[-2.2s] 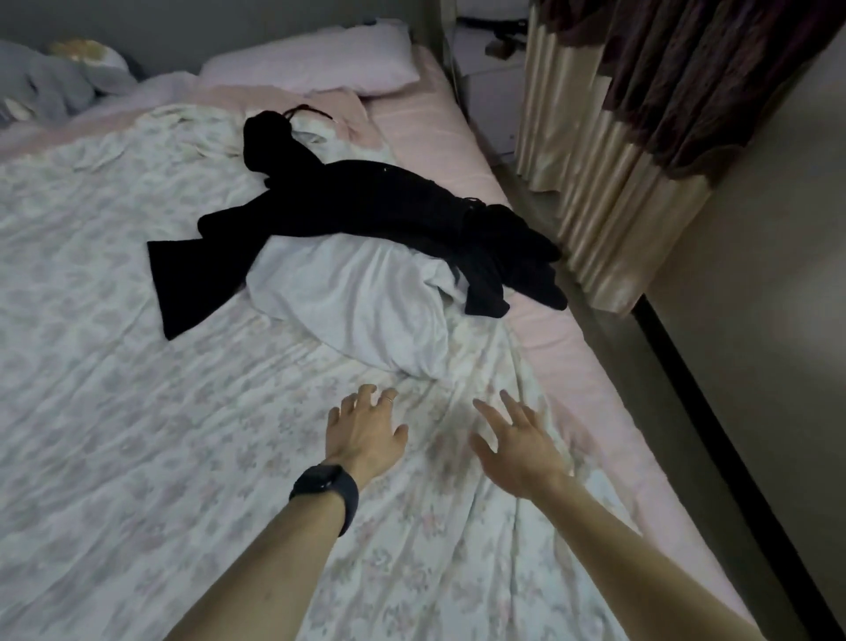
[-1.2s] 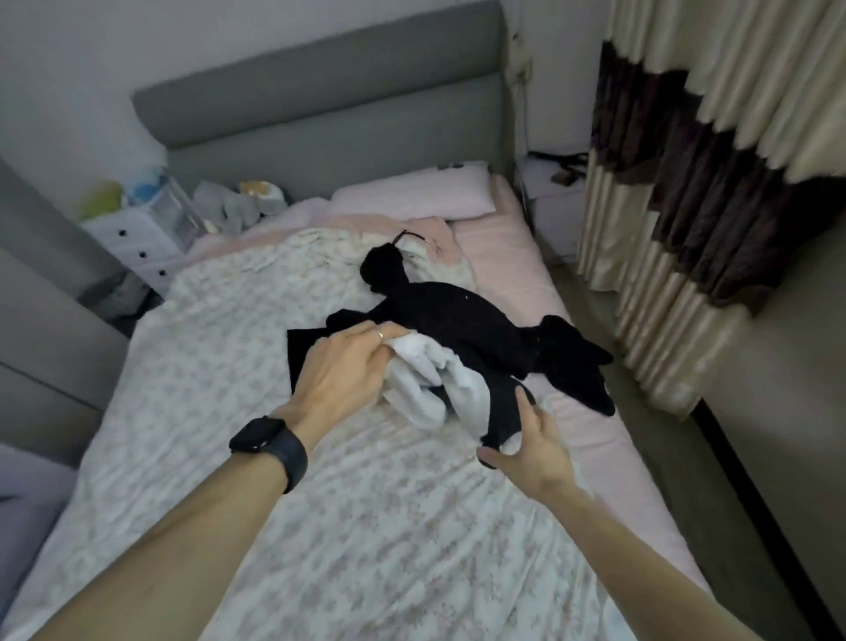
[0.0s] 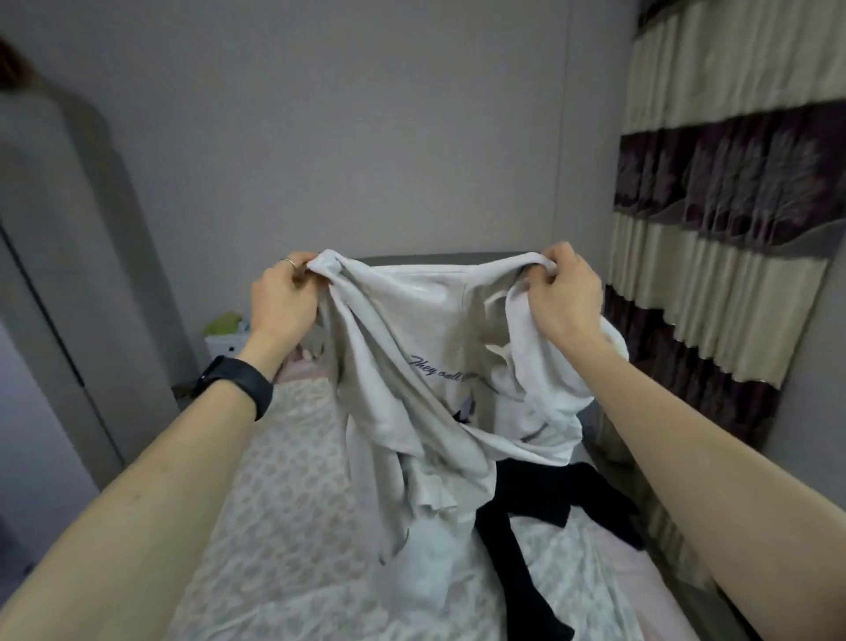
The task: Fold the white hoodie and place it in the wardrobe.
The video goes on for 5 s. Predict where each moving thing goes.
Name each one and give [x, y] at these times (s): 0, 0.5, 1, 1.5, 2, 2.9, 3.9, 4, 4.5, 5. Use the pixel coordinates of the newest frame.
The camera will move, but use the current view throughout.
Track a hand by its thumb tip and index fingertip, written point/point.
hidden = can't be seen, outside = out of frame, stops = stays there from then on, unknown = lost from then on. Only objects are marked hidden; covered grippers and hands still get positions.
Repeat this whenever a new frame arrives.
white hoodie with dog print: [443, 403] outside outside [407, 628] [340, 489] [309, 589] outside outside [392, 630] [402, 614]
left hand: [317, 269]/[328, 263] [448, 597]/[432, 540] [442, 542]/[417, 578] [344, 461]/[330, 500] [167, 225]/[179, 266] [281, 513]/[273, 506] outside outside [465, 544]/[462, 550] [448, 631]/[449, 621]
right hand: [542, 268]/[541, 270] [452, 527]/[453, 523] outside [528, 433]/[520, 453] [483, 42]/[485, 122] [360, 493]/[380, 479] outside outside [527, 578]/[527, 588] [497, 627]/[500, 622]

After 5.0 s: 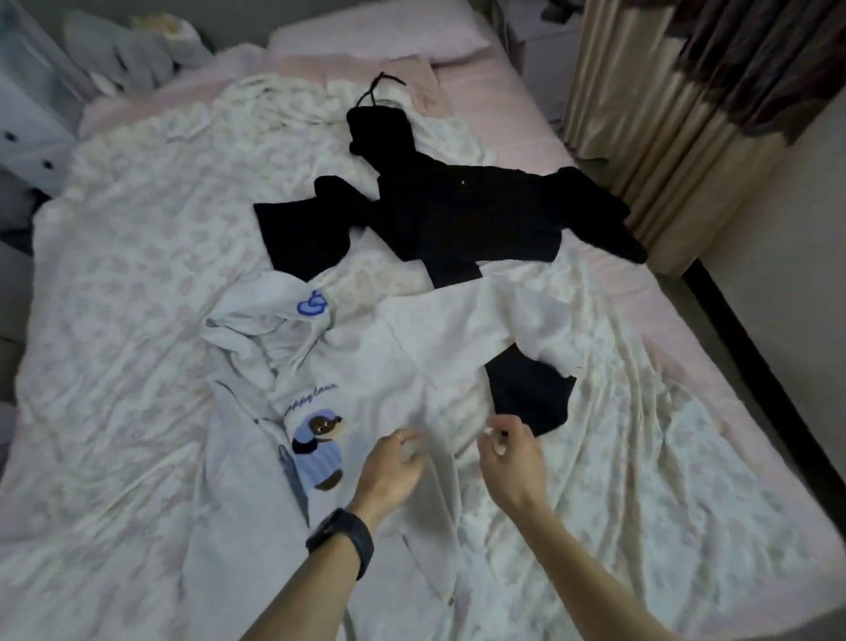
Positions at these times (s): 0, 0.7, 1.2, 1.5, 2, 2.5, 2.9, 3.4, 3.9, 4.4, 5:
white hoodie with dog print: [350, 449] [317, 495] [262, 538] [96, 566] [222, 514] [280, 516] [303, 526] [288, 584] [270, 610] [273, 592] [303, 614]
left hand: [418, 450]/[417, 431] outside outside outside [28, 612]/[46, 584] outside outside outside outside outside outside
right hand: [484, 433]/[486, 422] [302, 624]/[320, 609] [211, 625]/[218, 614] outside [158, 568]/[160, 556] [420, 628]/[433, 634] [448, 635]/[474, 613] outside outside outside outside

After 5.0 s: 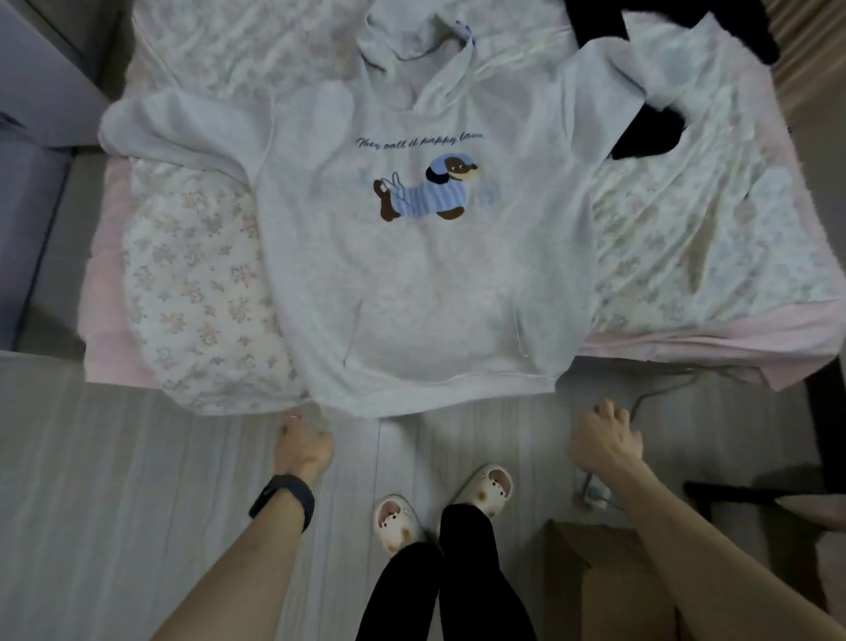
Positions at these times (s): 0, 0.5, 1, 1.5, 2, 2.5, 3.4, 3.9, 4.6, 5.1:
white hoodie with dog print: [430, 231] [430, 231] [430, 231] [486, 172] [595, 94] [580, 145] [585, 188] [414, 225] [414, 225] [318, 155]
black garment: [648, 13] [648, 13] [648, 13] [648, 13] outside outside stops
left hand: [324, 428]/[318, 429] [449, 315]/[457, 275] [508, 211]/[521, 175] [608, 92]/[630, 48] outside [742, 71]/[717, 72] [748, 105]/[752, 93] [528, 141]/[524, 126] [181, 146]/[181, 165] [51, 143]/[55, 142]
right hand: [580, 438]/[578, 420] [507, 313]/[501, 268] [573, 211]/[589, 202] [649, 124]/[672, 151] [831, 30]/[828, 28] [740, 104]/[717, 121] [784, 154]/[786, 173] [584, 149]/[573, 143] [229, 103]/[250, 96] [141, 82]/[155, 89]

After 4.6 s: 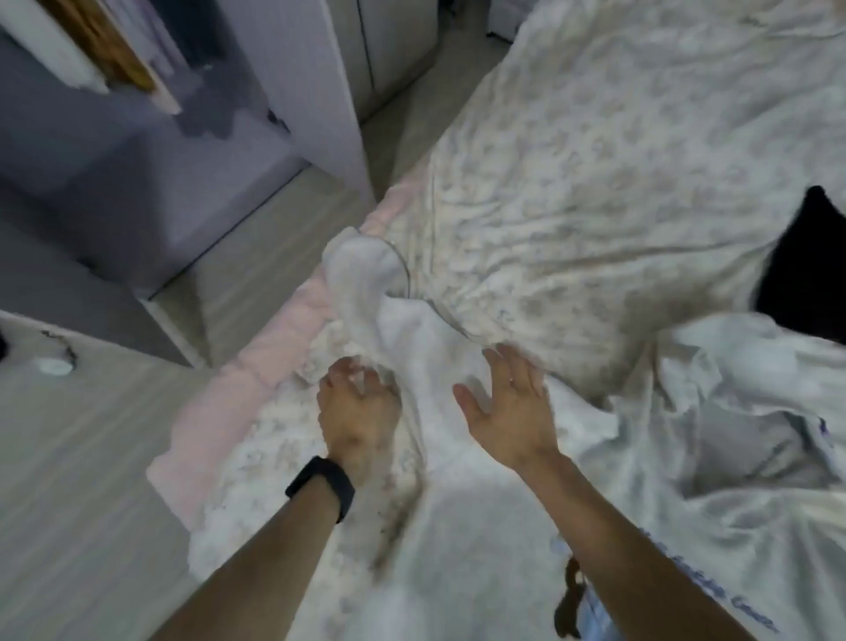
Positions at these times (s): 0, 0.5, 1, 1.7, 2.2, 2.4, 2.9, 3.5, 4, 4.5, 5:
white hoodie with dog print: [568, 568] [515, 446] [433, 388] [585, 553] [665, 571] [651, 566] [596, 603] [596, 603] outside outside [612, 630]
left hand: [378, 368]/[366, 366] [269, 265]/[272, 271] [261, 264]/[260, 271] [511, 414]/[517, 373] [706, 348]/[654, 355] [714, 315]/[683, 304] [677, 519]/[699, 471] outside outside outside outside
right hand: [460, 382]/[486, 355] [388, 268]/[396, 278] [339, 262]/[355, 271] [533, 463]/[545, 425] outside [787, 401]/[805, 427] [704, 567]/[740, 531] outside outside outside outside

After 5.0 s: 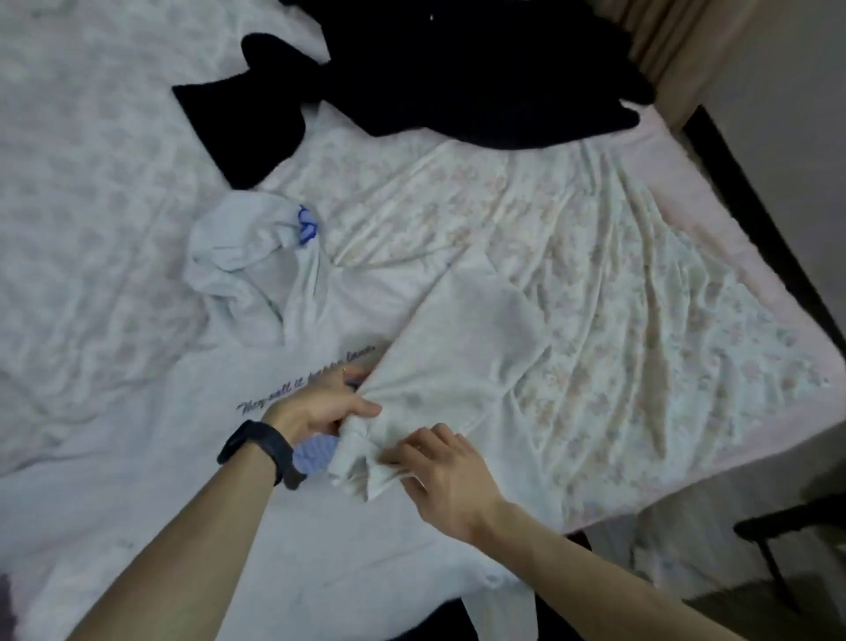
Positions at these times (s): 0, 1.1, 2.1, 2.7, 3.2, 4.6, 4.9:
white hoodie with dog print: [337, 456] [325, 450] [332, 437] [320, 461] [318, 463] [175, 495] [114, 487]
left hand: [382, 413]/[384, 385] [384, 326]/[371, 324] [375, 353]/[362, 357] [258, 521]/[247, 492] [326, 505]/[301, 469] outside outside/[8, 575]
right hand: [406, 477]/[389, 461] [475, 358]/[458, 378] [409, 407]/[420, 409] [325, 546]/[336, 567] [394, 419]/[401, 373] outside outside

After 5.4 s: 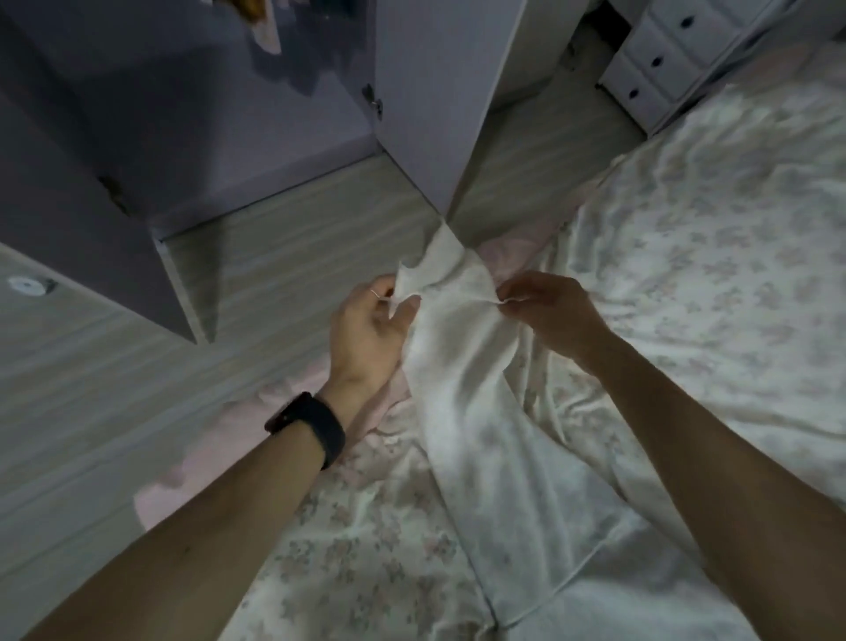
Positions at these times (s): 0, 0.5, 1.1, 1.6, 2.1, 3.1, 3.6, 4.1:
white hoodie with dog print: [568, 568] outside outside outside outside outside outside outside
left hand: [416, 296]/[414, 289] outside outside outside outside [546, 631]/[528, 614] outside outside
right hand: [501, 310]/[499, 300] outside outside outside outside [684, 594]/[682, 585] outside outside

